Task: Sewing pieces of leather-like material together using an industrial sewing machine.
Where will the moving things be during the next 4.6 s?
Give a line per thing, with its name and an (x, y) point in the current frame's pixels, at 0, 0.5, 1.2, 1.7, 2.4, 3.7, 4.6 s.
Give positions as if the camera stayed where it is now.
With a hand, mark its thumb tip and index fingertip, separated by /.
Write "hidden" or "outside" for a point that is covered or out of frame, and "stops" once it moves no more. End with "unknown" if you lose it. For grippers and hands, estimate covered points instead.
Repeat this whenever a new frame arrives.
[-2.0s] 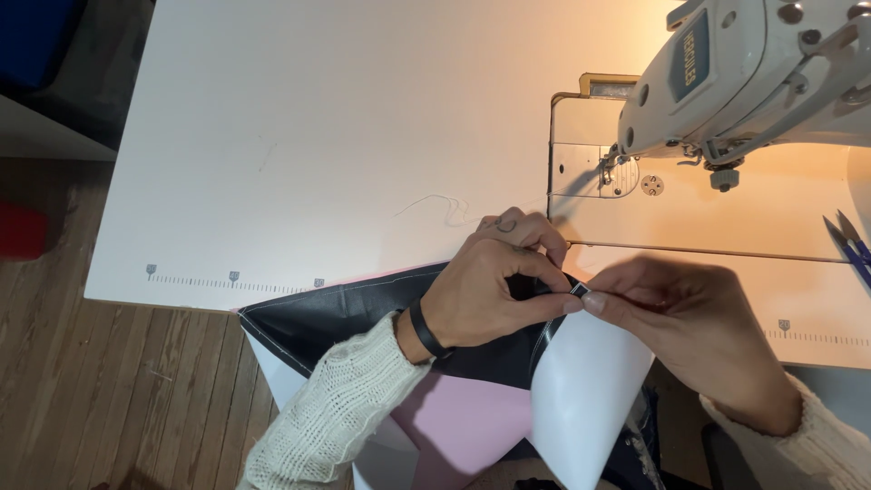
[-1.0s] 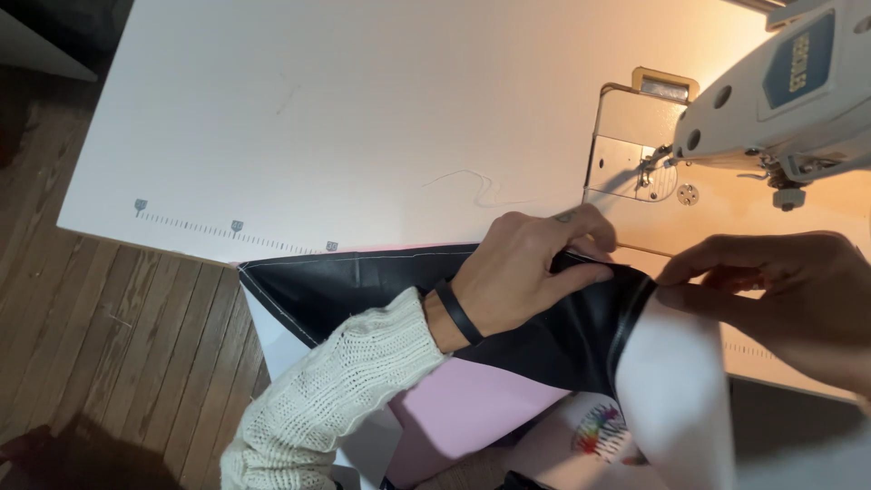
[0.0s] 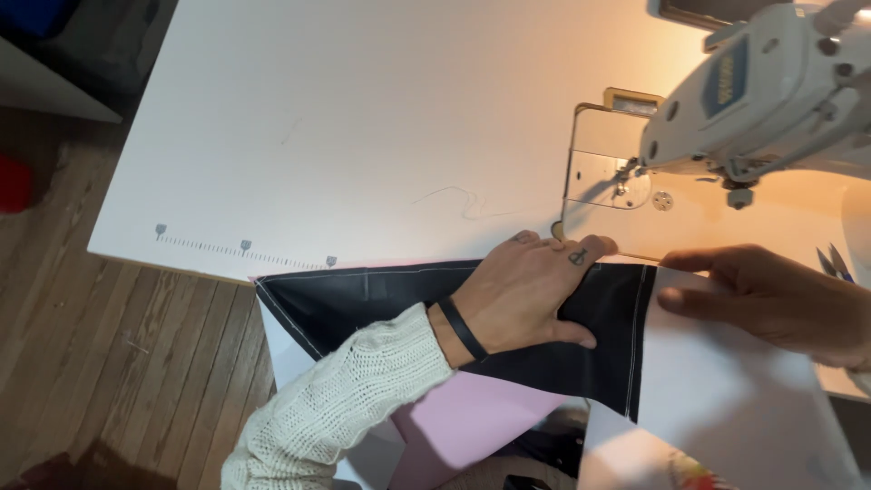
black, white and pink leather-like panel assembly: (470, 365) (496, 370) (506, 358) (487, 355) (486, 355) (484, 356) (480, 353)
left hand: (587, 346)/(606, 248) (606, 319)/(615, 274) (618, 289)/(609, 279) (610, 286)/(607, 278) (612, 291)/(605, 285) (600, 284)/(613, 268) (609, 281)/(615, 270)
right hand: (672, 297)/(658, 294) (682, 324)/(670, 330) (671, 332)/(675, 331) (645, 314)/(639, 302) (653, 325)/(649, 320) (661, 312)/(633, 306) (639, 322)/(639, 319)

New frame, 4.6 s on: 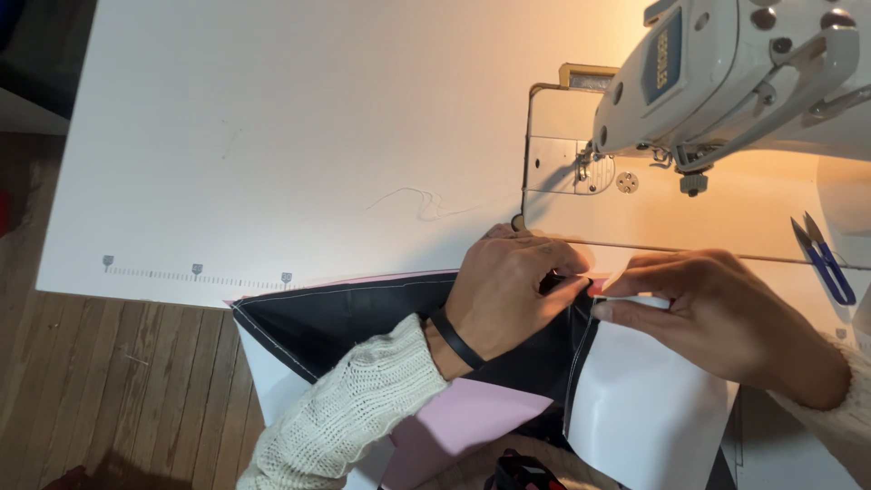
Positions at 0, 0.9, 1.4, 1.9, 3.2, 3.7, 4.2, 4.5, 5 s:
black, white and pink leather-like panel assembly: (449, 365) (456, 367) (437, 399) (420, 204) (383, 238) (439, 242) (463, 240) (447, 232) (428, 231)
left hand: (575, 282)/(579, 270) (512, 365)/(553, 330) (264, 370)/(225, 377) unknown
right hand: (609, 320)/(609, 316) (649, 329)/(631, 325) (635, 339)/(625, 335) (582, 315)/(579, 305) (528, 377)/(538, 343) (658, 340)/(662, 330) (644, 338)/(635, 330) (645, 328)/(638, 322) (604, 354)/(594, 318)

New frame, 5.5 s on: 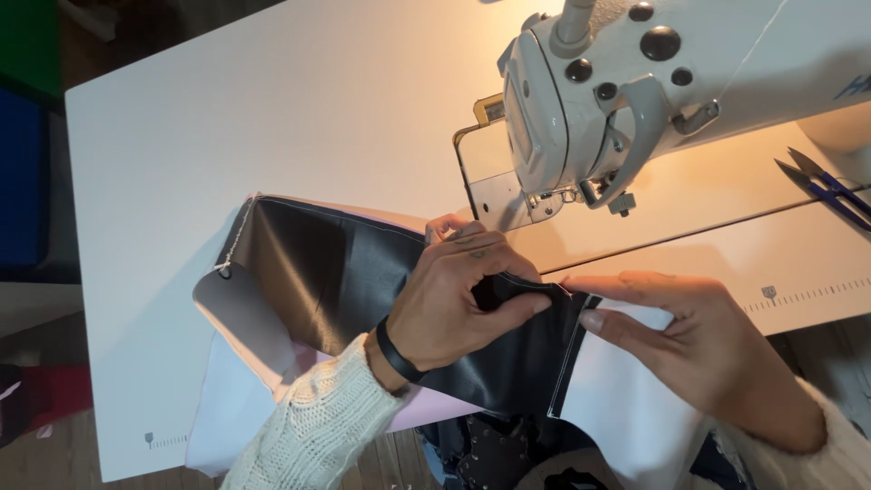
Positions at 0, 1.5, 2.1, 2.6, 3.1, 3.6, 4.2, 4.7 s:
left hand: (541, 307)/(530, 287) (535, 302)/(531, 296) (540, 314)/(531, 307) (541, 307)/(534, 295) (542, 299)/(533, 291) (550, 301)/(536, 289) (551, 313)/(543, 299) (550, 310)/(541, 308)
right hand: (600, 334)/(578, 295) (574, 330)/(563, 320) (592, 337)/(584, 321) (614, 331)/(595, 325) (603, 322)/(591, 308) (616, 356)/(614, 275) (636, 326)/(622, 299) (623, 321)/(611, 308)

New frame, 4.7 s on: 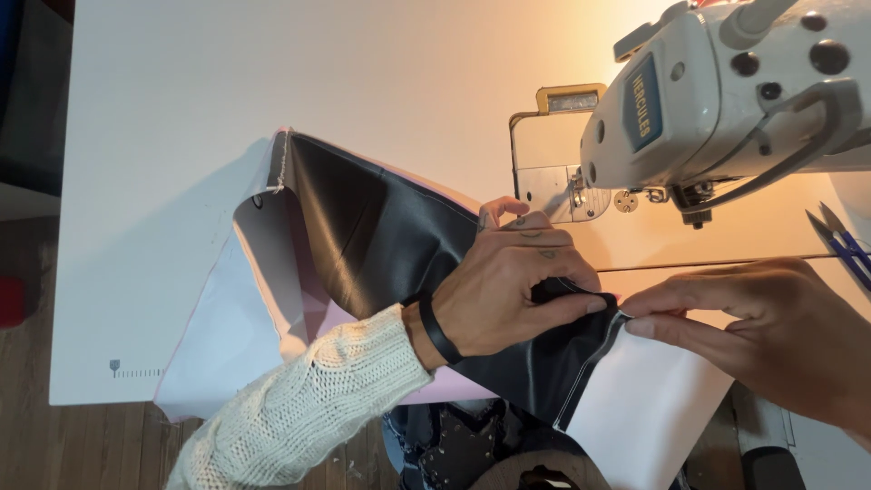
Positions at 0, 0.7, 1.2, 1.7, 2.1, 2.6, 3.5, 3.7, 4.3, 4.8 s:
left hand: (592, 306)/(584, 302) (587, 295)/(586, 295) (586, 291)/(585, 294) (595, 293)/(595, 292) (598, 293)/(596, 293) (600, 305)/(593, 305) (599, 300)/(607, 299) (602, 302)/(608, 298) (599, 311)/(596, 309) (603, 315)/(602, 315)
right hand: (651, 335)/(640, 320) (647, 322)/(645, 312) (639, 326)/(634, 317) (630, 326)/(616, 320) (641, 331)/(629, 332) (630, 331)/(618, 332) (613, 327)/(598, 325) (612, 329)/(599, 326) (618, 344)/(606, 335) (609, 341)/(598, 337)

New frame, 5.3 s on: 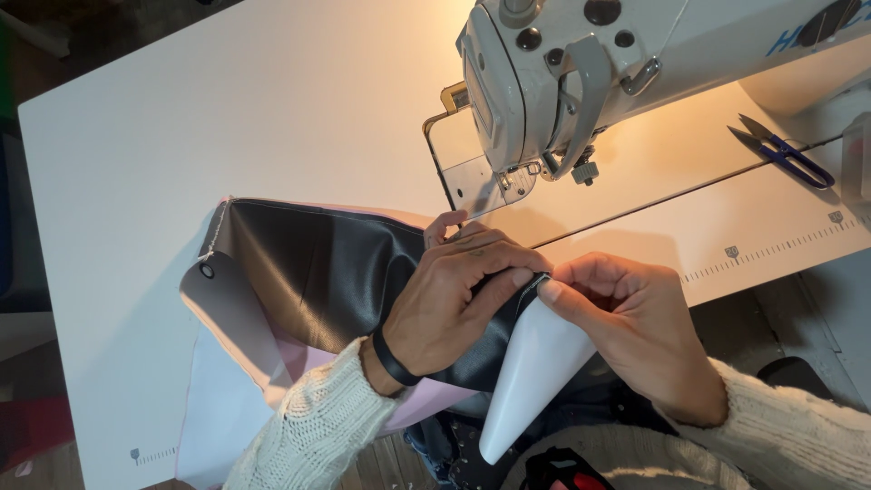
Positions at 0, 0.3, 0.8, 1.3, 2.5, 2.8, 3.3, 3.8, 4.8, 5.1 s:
black, white and pink leather-like panel assembly: (361, 320) (359, 320) (357, 318) (358, 317) (380, 313) (377, 311) (375, 304) (344, 277) (344, 232) (342, 234)
left hand: (531, 280)/(543, 281) (527, 279)/(539, 279) (528, 288)/(537, 279) (518, 294)/(487, 251) (543, 270)/(541, 260) (550, 262)/(543, 256) (536, 245)/(519, 227) (338, 311)/(323, 257) (499, 253)/(507, 212) (485, 269)/(494, 212)
right hand: (550, 300)/(544, 294) (549, 298)/(544, 294) (546, 296)/(542, 292) (566, 288)/(545, 253) (580, 257)/(575, 254) (572, 248)/(591, 258) (557, 239)/(572, 233) (544, 223)/(543, 224) (515, 208)/(547, 204) (525, 208)/(532, 199)

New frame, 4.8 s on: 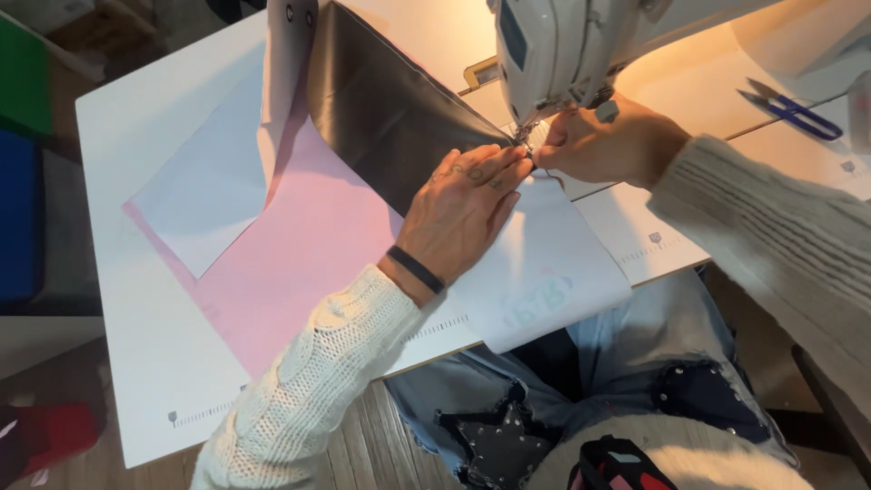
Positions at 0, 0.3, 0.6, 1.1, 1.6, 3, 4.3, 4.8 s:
left hand: (524, 195)/(530, 160) (511, 211)/(519, 157) (514, 198)/(522, 151) (515, 189)/(524, 139) (511, 188)/(521, 138) (505, 182)/(528, 146) (512, 185)/(533, 142) (512, 188)/(526, 143)
right hand: (537, 163)/(565, 164) (547, 157)/(553, 149) (527, 158)/(553, 162) (541, 148)/(556, 138) (560, 161)/(543, 152) (777, 80)/(805, 64) (551, 183)/(530, 157) (553, 182)/(532, 153)

